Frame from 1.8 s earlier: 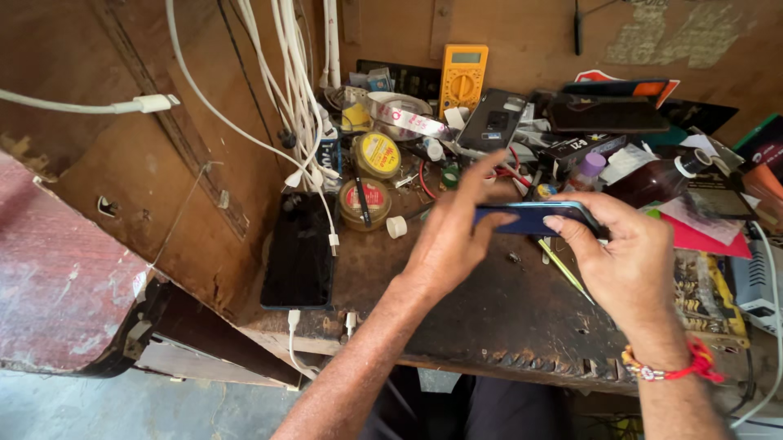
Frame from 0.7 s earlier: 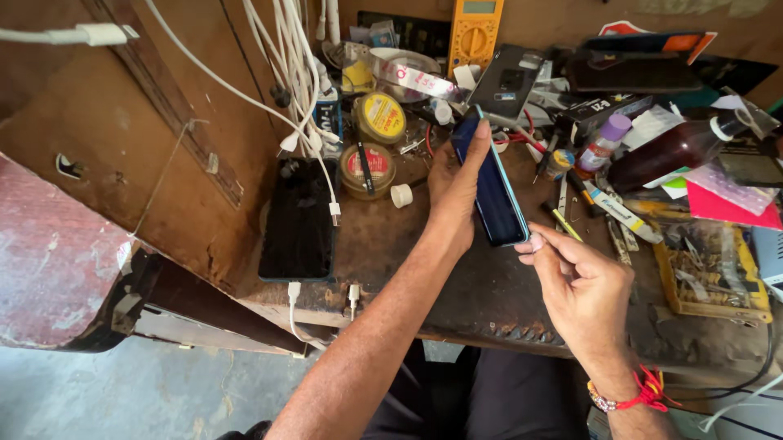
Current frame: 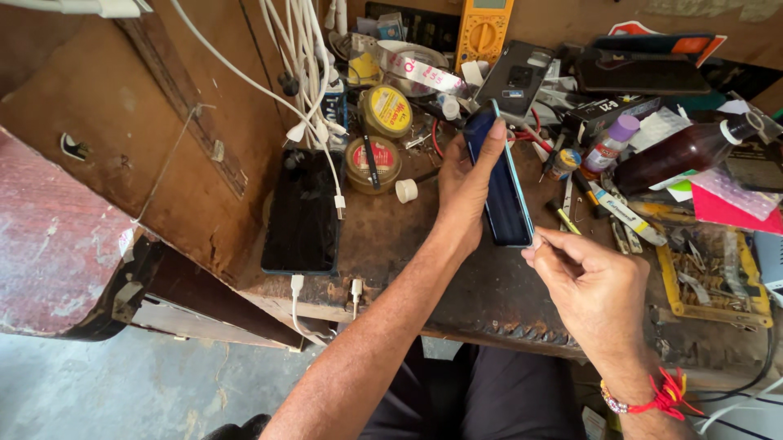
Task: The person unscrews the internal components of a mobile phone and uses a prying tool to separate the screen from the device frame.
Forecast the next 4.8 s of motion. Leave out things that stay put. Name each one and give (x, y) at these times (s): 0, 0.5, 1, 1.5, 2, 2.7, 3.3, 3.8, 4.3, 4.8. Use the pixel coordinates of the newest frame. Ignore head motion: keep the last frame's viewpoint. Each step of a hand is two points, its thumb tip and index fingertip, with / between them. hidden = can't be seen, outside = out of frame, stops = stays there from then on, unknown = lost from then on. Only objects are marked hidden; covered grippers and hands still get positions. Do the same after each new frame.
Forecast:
blue smartphone with its back cover off: (500, 178) (500, 178) (501, 176) (504, 175) (507, 176) (507, 177) (520, 185) (532, 186) (539, 186) (541, 189)
left hand: (498, 131)/(488, 130) (496, 132)/(489, 127) (496, 130)/(488, 124) (488, 130)/(491, 124) (494, 131)/(491, 122) (496, 131)/(499, 121) (511, 143)/(513, 136) (527, 144)/(529, 136) (539, 148)/(536, 131) (548, 153)/(539, 126)
right hand: (537, 242)/(540, 228) (535, 238)/(539, 224) (537, 224)/(540, 211) (531, 199)/(536, 182) (533, 189)/(538, 174) (530, 174)/(535, 157) (539, 171)/(538, 158) (551, 164)/(553, 160) (563, 156)/(570, 124) (570, 139)/(571, 102)

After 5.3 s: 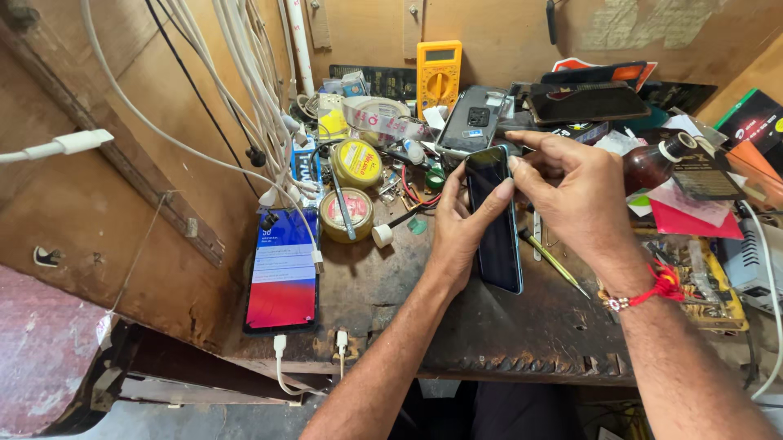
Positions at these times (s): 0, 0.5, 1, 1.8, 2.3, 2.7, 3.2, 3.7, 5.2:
blue smartphone with its back cover off: (494, 220) (497, 195) (508, 209) (504, 208) (526, 178) (501, 224) (484, 229) stops
left hand: (505, 190)/(486, 159) (533, 214)/(483, 152) (534, 235)/(495, 150) (533, 241)/(470, 140) (462, 187)/(466, 205) (476, 178)/(485, 187) (479, 190)/(468, 184) stops
right hand: (516, 165)/(512, 139) (557, 171)/(546, 152) (559, 202)/(551, 184) (517, 199)/(510, 170) (573, 161)/(576, 139) (525, 264)/(542, 240) (532, 278)/(530, 257) (532, 284)/(532, 259) (526, 276)/(537, 250)

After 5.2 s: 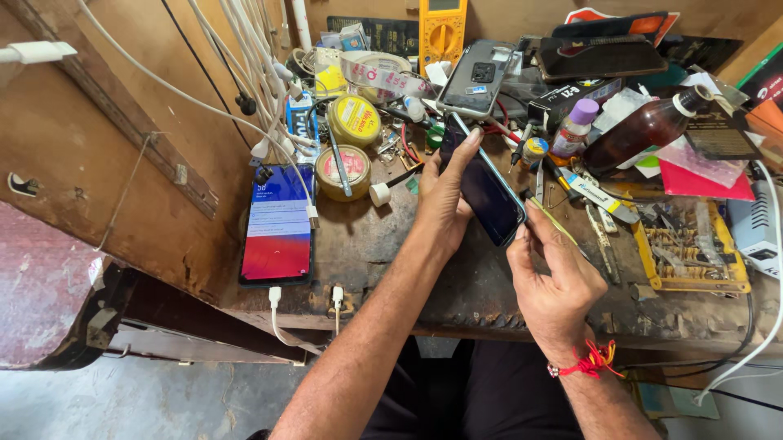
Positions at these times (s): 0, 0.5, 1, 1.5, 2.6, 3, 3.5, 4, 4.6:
left hand: (475, 140)/(468, 143) (472, 144)/(465, 134) (478, 145)/(474, 134) (464, 141)/(470, 128) (459, 137)/(464, 121) stops
right hand: (523, 228)/(535, 200) (520, 229)/(527, 213) (520, 235)/(525, 213) (520, 238)/(523, 216) (501, 211)/(504, 193) (498, 206)/(502, 193) (499, 205)/(500, 184) (492, 199)/(496, 185) (492, 191)/(494, 175)

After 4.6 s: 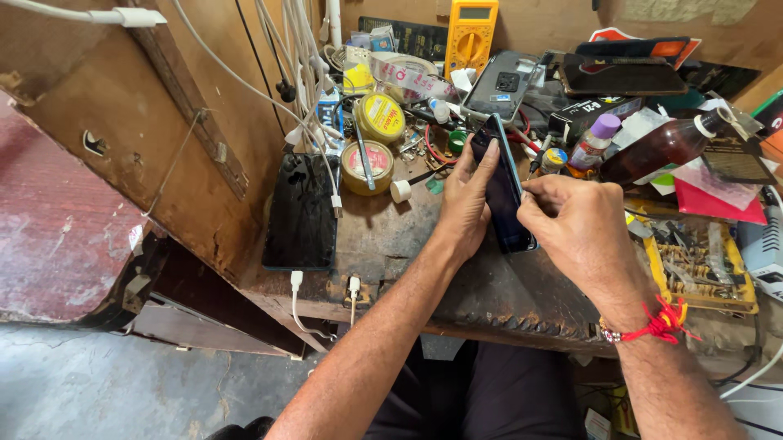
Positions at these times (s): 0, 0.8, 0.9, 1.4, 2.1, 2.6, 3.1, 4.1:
blue smartphone with its back cover off: (504, 186) (502, 185) (502, 185) (500, 183) (500, 183) (500, 184) (500, 185) (489, 178)
left hand: (494, 145)/(498, 132) (489, 144)/(494, 133) (490, 147)/(491, 133) (492, 143)/(495, 133) (492, 145)/(495, 132) (491, 146)/(494, 131) (489, 146)/(490, 129) (473, 139)/(478, 145)
right hand: (524, 200)/(527, 185) (520, 191)/(522, 178) (524, 198)/(526, 183) (527, 215)/(527, 197) (520, 196)/(523, 180) (516, 191)/(523, 183) (513, 184)/(515, 169) (539, 166)/(538, 156)

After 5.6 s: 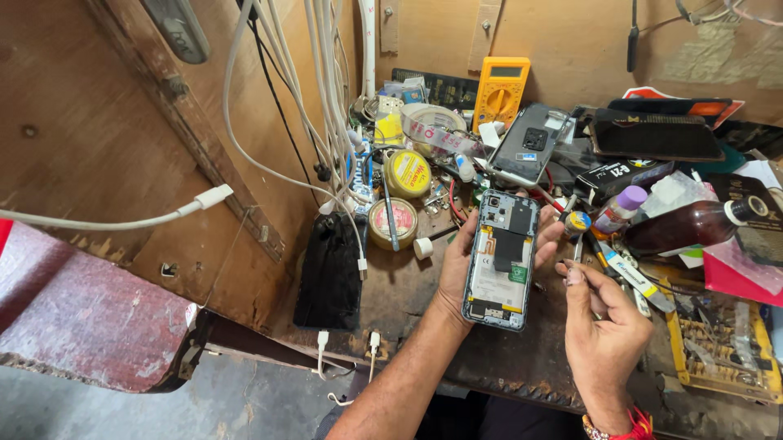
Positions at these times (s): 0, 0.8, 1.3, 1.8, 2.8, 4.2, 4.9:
left hand: (472, 207)/(529, 196) (475, 209)/(531, 200) (479, 211)/(521, 195) (480, 207)/(537, 203) (476, 210)/(535, 211) (466, 207)/(524, 207) (474, 208)/(526, 211)
right hand: (576, 275)/(574, 264) (574, 273)/(574, 261) (570, 265)/(571, 252) (584, 263)/(583, 250) (568, 271)/(559, 262) (501, 319)/(509, 304) (497, 320)/(506, 305)

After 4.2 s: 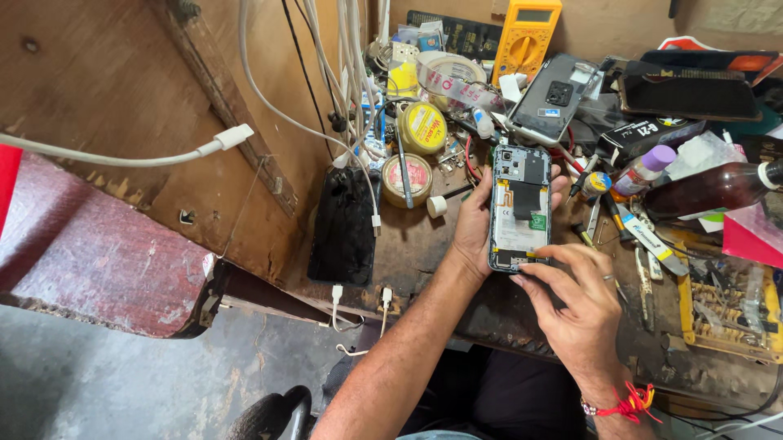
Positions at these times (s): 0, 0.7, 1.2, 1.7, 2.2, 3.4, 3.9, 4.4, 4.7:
blue smartphone with its back cover off: (520, 210) (523, 213) (534, 213) (536, 204) (543, 206) (551, 208) stops
left hand: (486, 164)/(547, 166) (494, 166)/(550, 170) (507, 175)/(543, 173) (540, 230)/(526, 154) (544, 238)/(521, 155) (580, 252)/(521, 147) stops
right hand: (518, 278)/(528, 264) (513, 280)/(524, 265) (536, 270)/(541, 257) (555, 265)/(564, 255) (566, 270)/(574, 257) (572, 207)/(572, 195) (566, 190)/(569, 176) (563, 181)/(567, 167) (560, 174)/(567, 153)

